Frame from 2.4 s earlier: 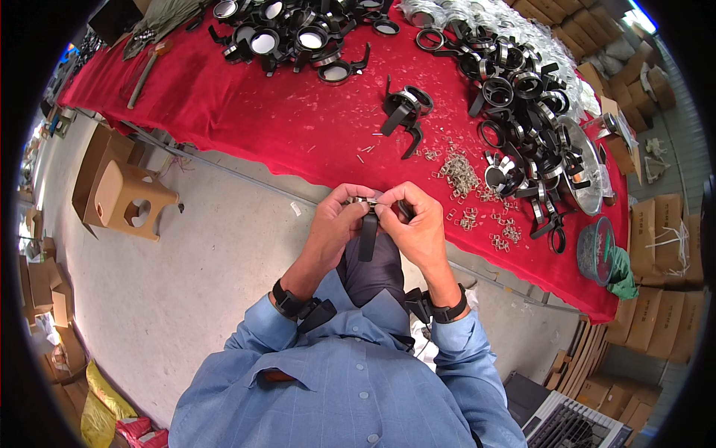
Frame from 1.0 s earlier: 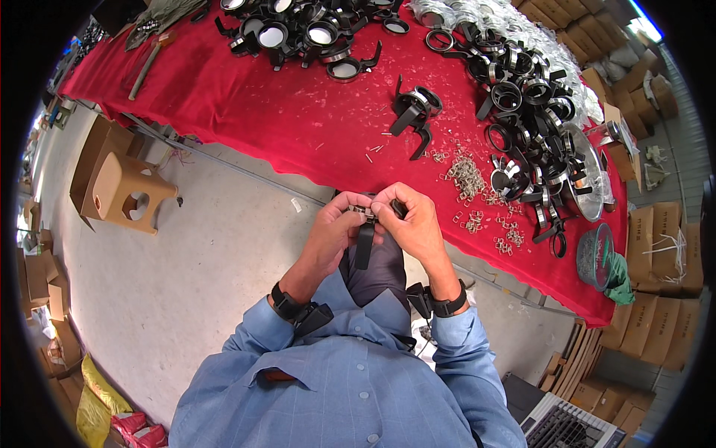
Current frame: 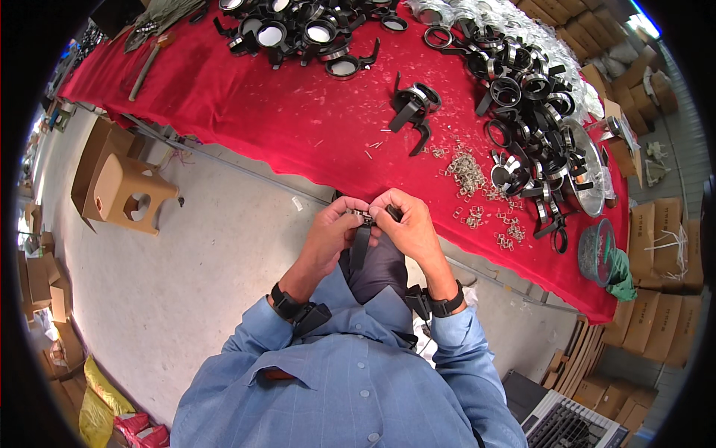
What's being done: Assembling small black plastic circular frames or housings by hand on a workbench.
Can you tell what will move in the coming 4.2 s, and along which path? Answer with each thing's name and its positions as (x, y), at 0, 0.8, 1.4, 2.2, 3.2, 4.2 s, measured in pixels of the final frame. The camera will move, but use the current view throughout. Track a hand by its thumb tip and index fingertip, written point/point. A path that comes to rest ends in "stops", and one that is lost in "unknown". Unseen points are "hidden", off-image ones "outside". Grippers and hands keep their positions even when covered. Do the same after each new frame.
small black hand tool: (394, 212) (389, 213) (383, 215) (383, 215) (380, 215) (374, 216)
right hand: (374, 211)/(374, 213) (370, 213)/(371, 215) (364, 213)/(365, 217) (365, 214)/(363, 217) (362, 214)/(362, 217) (356, 215)/(355, 218)

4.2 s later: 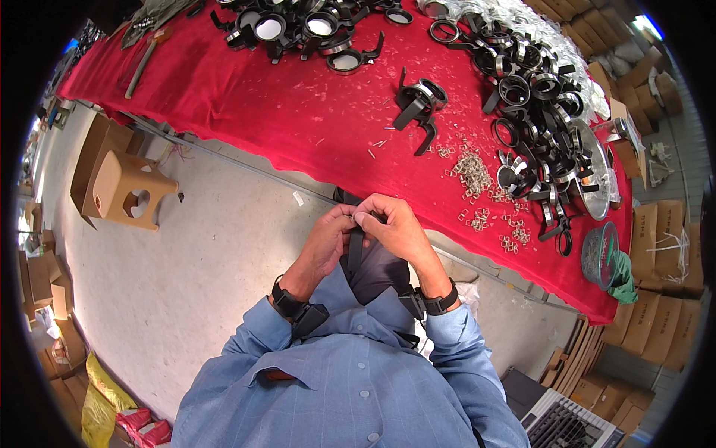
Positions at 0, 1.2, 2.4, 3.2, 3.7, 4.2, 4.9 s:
black ring frame with handle and metal lid: (356, 225) (355, 228) (353, 229) (347, 229) (346, 228) (355, 242) (367, 252)
left hand: (355, 218)/(362, 212) (354, 221)/(362, 213) (352, 221)/(359, 213) (345, 221)/(355, 213) (345, 214)/(356, 208) (357, 222)/(368, 217) (350, 248)/(362, 242)
right hand: (359, 216)/(358, 219) (356, 217)/(357, 221) (353, 217)/(353, 220) (352, 218)/(353, 223) (351, 219)/(348, 221) (357, 222)/(352, 226) (566, 336)/(563, 310)

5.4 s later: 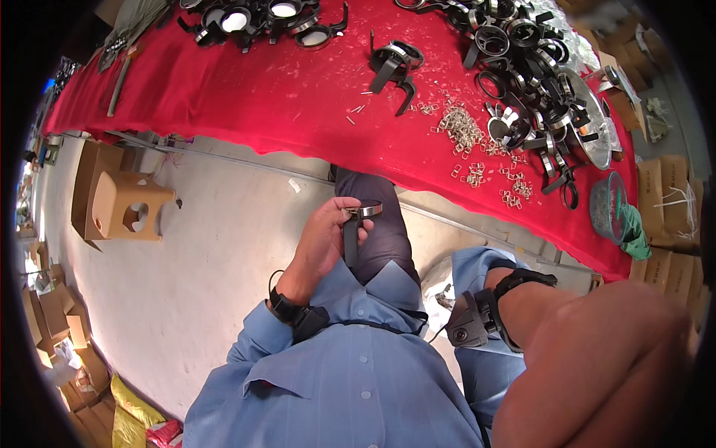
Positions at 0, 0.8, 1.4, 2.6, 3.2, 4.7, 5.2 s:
black ring frame with handle and metal lid: (362, 212) (364, 200) (364, 194) (344, 185) (343, 185) (347, 172) (343, 171)
small black hand tool: hidden (420, 206) (411, 209) hidden (377, 193) (387, 195) (386, 194)
small metal pin: hidden (351, 116) (351, 116) (351, 118) (342, 186) hidden hidden
left hand: (344, 210)/(357, 201) (346, 206)/(355, 193) (345, 202)/(351, 188) (328, 193)/(334, 181) (331, 193)/(334, 178) (348, 197)/(346, 178) (347, 197)/(345, 181)
right hand: (574, 252)/(561, 193) (409, 211)/(406, 183) (408, 214)/(393, 201) (355, 124)/(361, 117) (351, 190)/(350, 186) (362, 189)/(362, 191) (359, 188)/(359, 193)

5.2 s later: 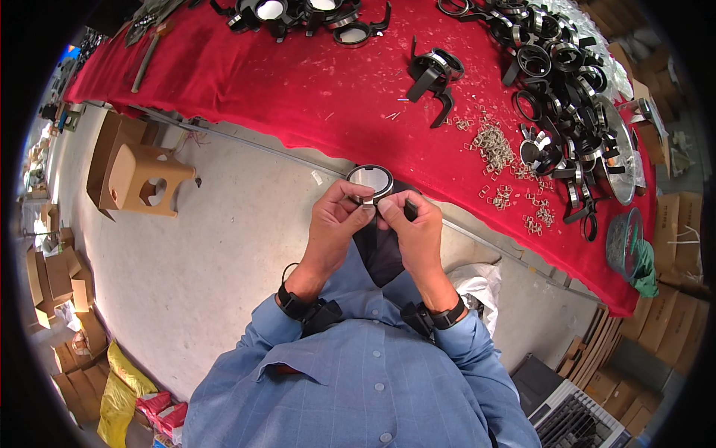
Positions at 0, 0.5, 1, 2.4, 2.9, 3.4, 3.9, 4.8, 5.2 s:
black ring frame with handle and metal lid: (369, 183) (376, 190) (389, 196) (359, 168) (351, 175) (355, 171) (359, 174) outside hidden
small black hand tool: (409, 211) (411, 218) (401, 239) (400, 211) (384, 213) (394, 205) (396, 210) (412, 189) (426, 181)
left hand: (371, 210)/(370, 192) (365, 206)/(369, 191) (361, 216)/(367, 200) (368, 206)/(362, 185) (381, 220)/(368, 197) (377, 221)/(357, 177) (368, 213)/(329, 153) outside (412, 73)/(429, 53)
right hand: (384, 202)/(383, 207) (387, 208)/(387, 208) (388, 220)/(393, 219) (375, 215)/(394, 204) (364, 220)/(380, 209) (369, 215)/(387, 196) (371, 219)/(385, 197) (405, 187)/(401, 185) (421, 179)/(416, 172)

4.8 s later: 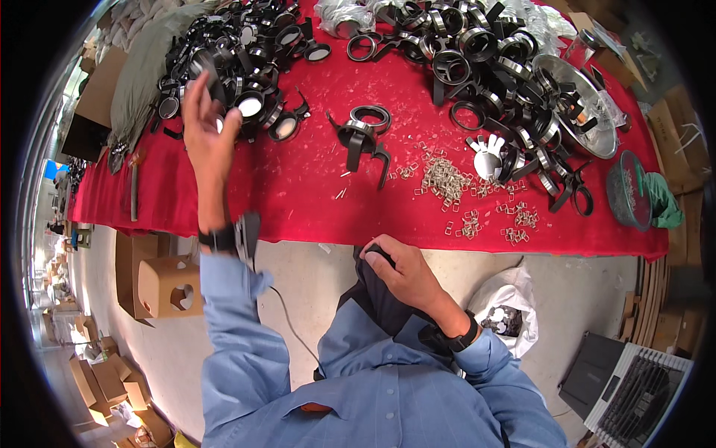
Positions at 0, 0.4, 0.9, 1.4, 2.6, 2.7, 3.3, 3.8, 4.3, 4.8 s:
black ring frame with handle and steel band: (365, 123) (363, 122) (340, 119) (299, 110) (336, 224) (326, 223) (348, 237) (342, 242) (358, 238) (353, 235)
round metal lid with tab: hidden hidden hidden hidden hidden hidden (486, 166) (473, 144) (489, 138) (472, 137)
small black hand tool: (378, 254) (391, 241) (397, 243) (400, 235) hidden hidden hidden hidden hidden hidden
left hand: (236, 104)/(204, 76) (344, 143)/(349, 117) (332, 116)/(338, 106) (288, 105)/(288, 93) (356, 255)/(352, 229) (350, 251)/(346, 229) (368, 266)/(364, 246) (367, 268)/(362, 249) (381, 264)/(376, 247) (376, 259)/(370, 245)
right hand: (371, 255)/(368, 253) (385, 241)/(379, 235) (392, 245)/(387, 238) (394, 243)/(387, 232) (359, 284)/(362, 269) (398, 238)/(397, 227) (501, 164)/(514, 164) (462, 153)/(491, 146) (487, 147)/(503, 136) (471, 150)/(471, 137)

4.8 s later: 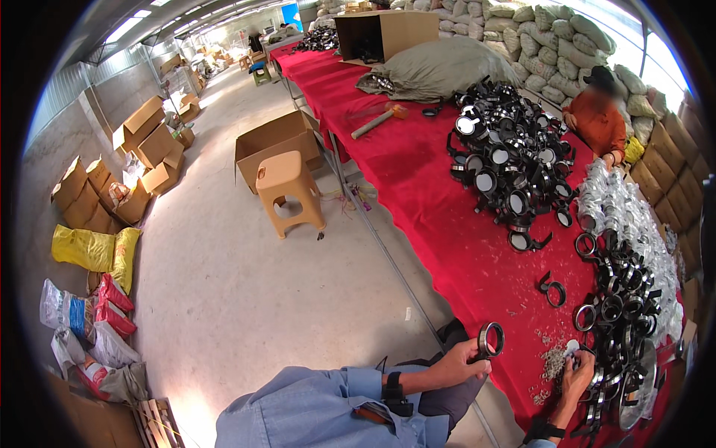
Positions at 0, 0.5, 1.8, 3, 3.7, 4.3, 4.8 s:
black ring frame with handle and steel band: (491, 339) (492, 350) (488, 358) hidden (487, 370) (483, 361) (481, 369)
round metal lid with tab: (580, 354) (582, 371) (495, 360) (491, 370) (492, 376) (488, 369) (486, 375)
small black hand tool: hidden hidden (486, 396) (500, 378) (508, 379) (502, 419) (502, 424)
left hand: (488, 365)/(492, 354) (486, 371)/(492, 361) (480, 372)/(487, 370) unknown
right hand: (571, 361)/(579, 354) (584, 373)/(586, 370) (485, 384)/(493, 379) (498, 370)/(507, 366) (504, 371)/(513, 369) (500, 412)/(503, 408) (496, 413)/(496, 412)

